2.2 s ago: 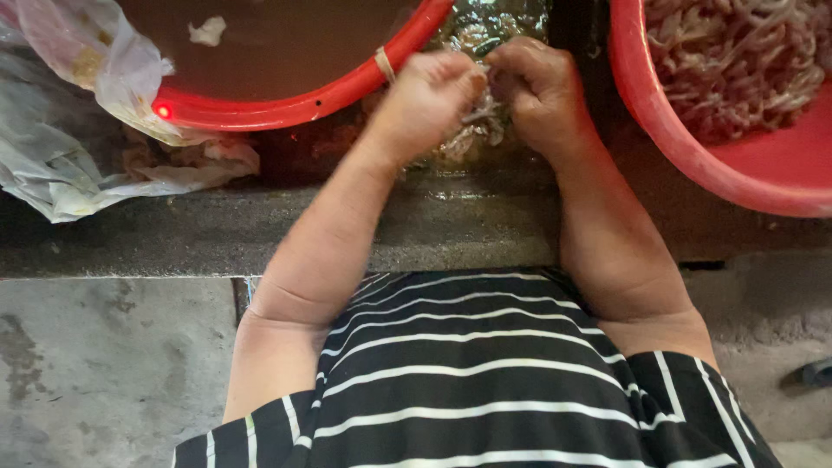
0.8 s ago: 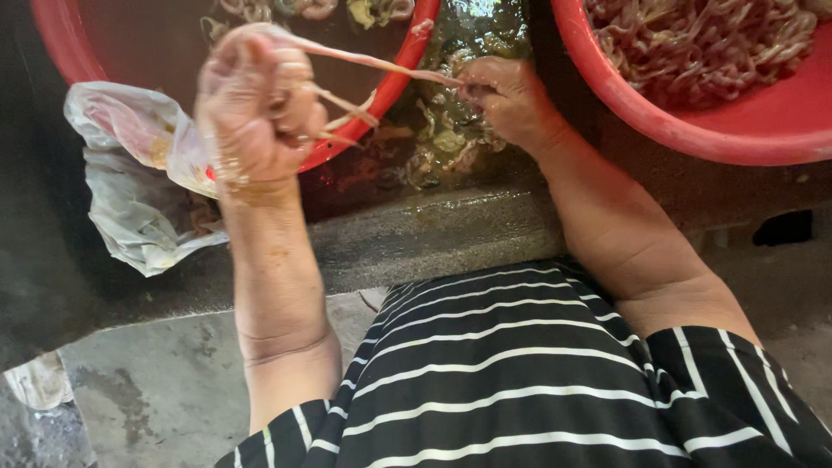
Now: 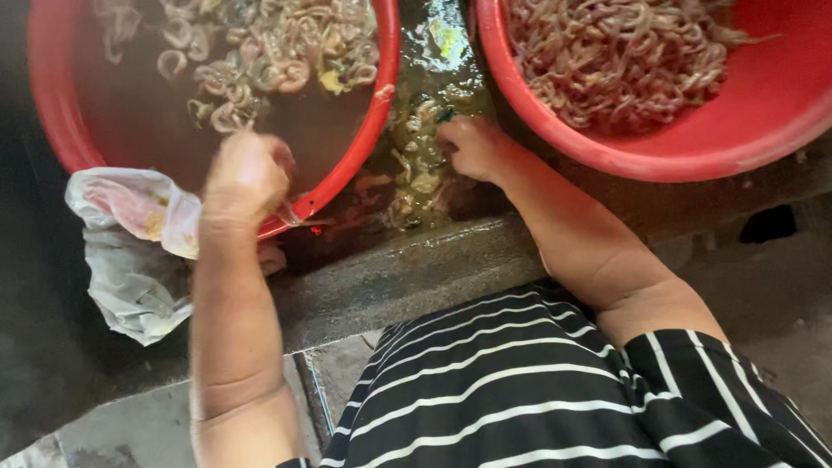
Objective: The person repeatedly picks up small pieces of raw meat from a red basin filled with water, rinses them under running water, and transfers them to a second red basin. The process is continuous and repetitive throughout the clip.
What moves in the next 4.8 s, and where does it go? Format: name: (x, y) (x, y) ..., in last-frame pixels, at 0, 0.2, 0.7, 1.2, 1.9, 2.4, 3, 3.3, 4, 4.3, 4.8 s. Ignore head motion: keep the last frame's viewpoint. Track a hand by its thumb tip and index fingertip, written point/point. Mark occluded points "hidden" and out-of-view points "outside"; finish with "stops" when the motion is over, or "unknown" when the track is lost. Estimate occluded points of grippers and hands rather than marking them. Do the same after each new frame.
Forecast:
long pink intestine strand: (289, 214) (313, 137) outside hidden hidden hidden hidden hidden hidden hidden hidden
yellowish offal scrap clump: hidden hidden hidden hidden (445, 173) (329, 209) hidden hidden hidden hidden hidden
left hand: (276, 169)/(288, 165) (299, 86)/(305, 85) (507, 24)/(515, 26) outside (433, 200)/(441, 194) (305, 207)/(313, 189) (144, 277)/(103, 265) (251, 174)/(234, 169) (251, 176)/(245, 167) (265, 159)/(259, 146) (244, 174)/(240, 168)
right hand: (456, 152)/(442, 142) (456, 159)/(444, 153) (457, 157)/(443, 150) (459, 151)/(448, 139) (458, 118)/(460, 91) (462, 119)/(465, 98) (472, 134)/(474, 108) (477, 130)/(481, 109) (476, 115)/(477, 97) (464, 128)/(463, 112) (454, 142)/(457, 125)

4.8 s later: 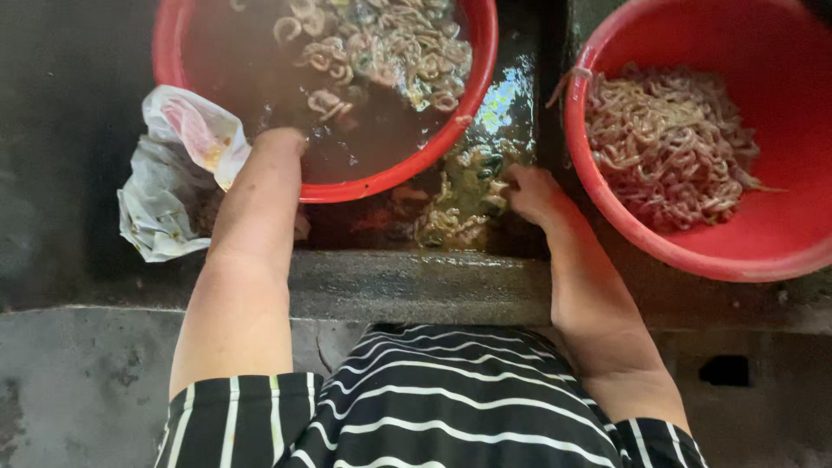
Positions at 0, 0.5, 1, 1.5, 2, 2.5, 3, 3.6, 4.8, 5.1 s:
pale fatty offal piece: hidden hidden (335, 133) (368, 95) (286, 119) (189, 193) hidden hidden hidden hidden
tangled intestine bunch: hidden hidden hidden hidden hidden hidden hidden hidden (338, 99) (375, 107)
left hand: (305, 144)/(302, 138) (328, 166)/(326, 166) (352, 112)/(352, 116) (347, 68)/(359, 79) (253, 91)/(255, 92) (189, 185)/(197, 181) (320, 148)/(322, 145) (338, 171)/(337, 171) (325, 76)/(337, 86) unknown
right hand: (502, 192)/(507, 179) (498, 193)/(500, 179) (498, 194)/(500, 181) (500, 197)/(495, 184) (512, 198)/(513, 185) (529, 204)/(529, 188) (526, 202)/(527, 191) (517, 203)/(516, 192) (511, 200)/(512, 188) (493, 178)/(490, 157)

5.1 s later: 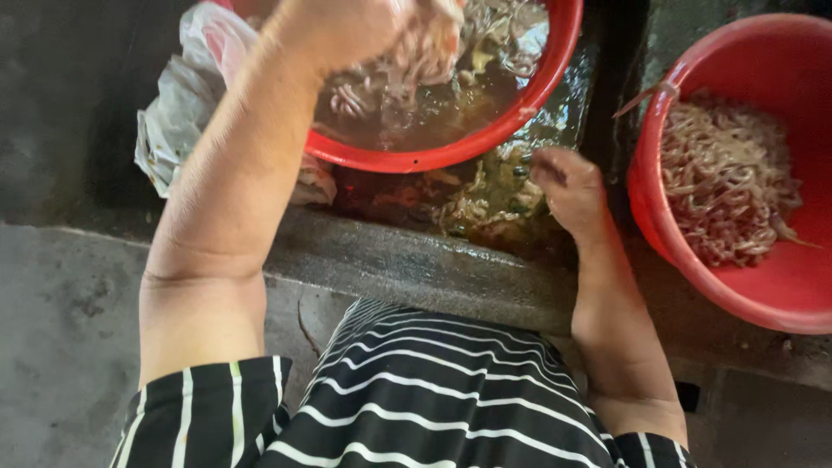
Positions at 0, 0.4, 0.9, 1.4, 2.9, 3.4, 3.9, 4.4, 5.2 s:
tangled intestine bunch: (440, 67) (508, 96) (518, 146) (517, 192) (515, 142) (492, 162) (510, 182) (509, 178) (502, 152)
right hand: (532, 173)/(534, 150) (518, 103)/(511, 83) (560, 133)/(544, 126) (541, 166)/(535, 165) (526, 179)/(532, 169) (500, 169)/(492, 147) (526, 157)/(522, 145) (519, 155)/(521, 153) (526, 178)/(519, 171)

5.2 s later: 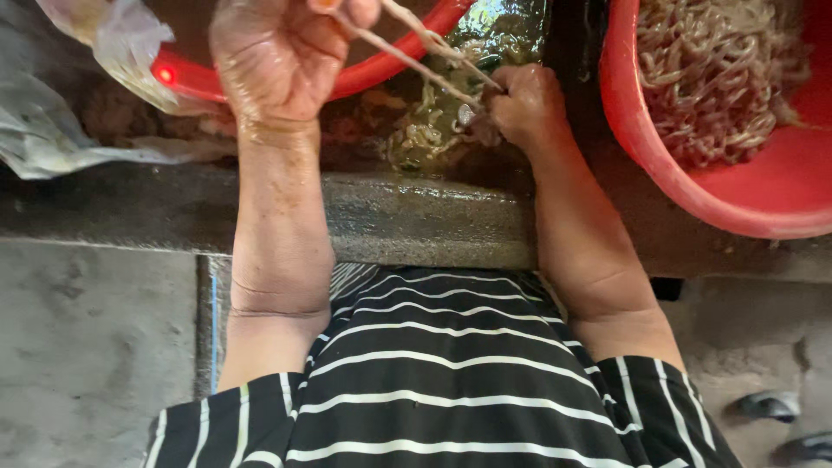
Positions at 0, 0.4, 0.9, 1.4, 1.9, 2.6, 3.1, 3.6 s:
tangled intestine bunch: (458, 75) (457, 97) (451, 72) (451, 64) (438, 90) (484, 103) (465, 105) (457, 60)
left hand: outside (454, 37)/(457, 56) outside outside outside (446, 92)/(471, 66) (445, 31)/(441, 37) unknown
right hand: (495, 101)/(486, 93) (458, 108)/(447, 79) (496, 87)/(482, 85) (515, 78)/(509, 68) (504, 99)/(502, 99) (505, 98)/(504, 95) (447, 90)/(441, 55) (474, 77)/(467, 69)

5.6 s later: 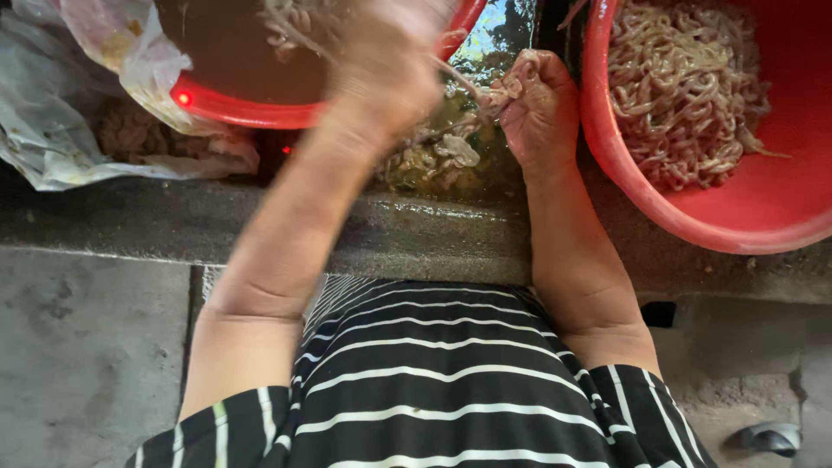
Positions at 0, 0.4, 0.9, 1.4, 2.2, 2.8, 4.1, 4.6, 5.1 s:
tangled intestine bunch: (478, 94) (484, 89) (440, 76) (455, 119) (461, 101) (472, 128) (471, 138) (470, 102) (459, 106)
right hand: (529, 63)/(524, 69) (539, 65)/(531, 66) (554, 61)/(544, 68) (472, 116)/(463, 73) (472, 104)/(465, 94) (486, 104)/(476, 94) (481, 96)/(478, 88) (501, 99)/(497, 93) (456, 129)/(450, 93)

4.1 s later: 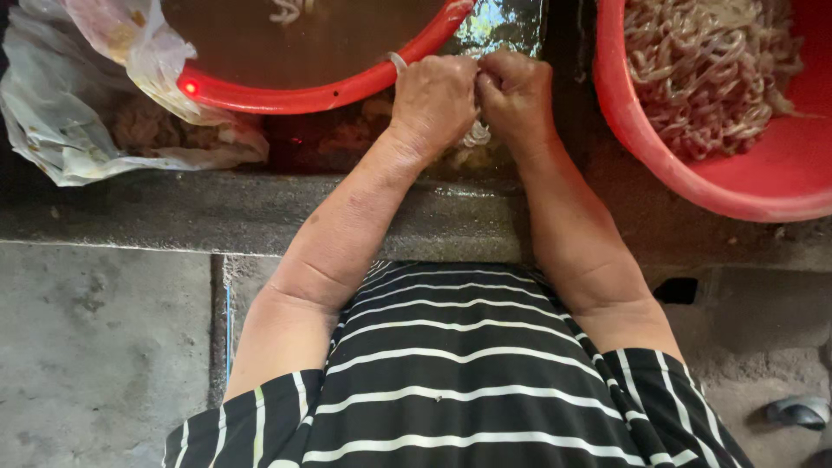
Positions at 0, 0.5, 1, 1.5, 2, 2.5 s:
tangled intestine bunch: (476, 117) (474, 80) (462, 84) (452, 91) (469, 112) (466, 104)
left hand: (470, 75)/(465, 83) (442, 30)/(456, 38) (436, 20)/(449, 38) (429, 16)/(434, 19) (469, 73)/(474, 64) (463, 69)/(468, 65)
right hand: (485, 73)/(481, 64) (506, 76)/(502, 69) (460, 109)/(453, 71) (464, 97)/(456, 91) (463, 90)/(466, 83) (469, 85)/(468, 77)

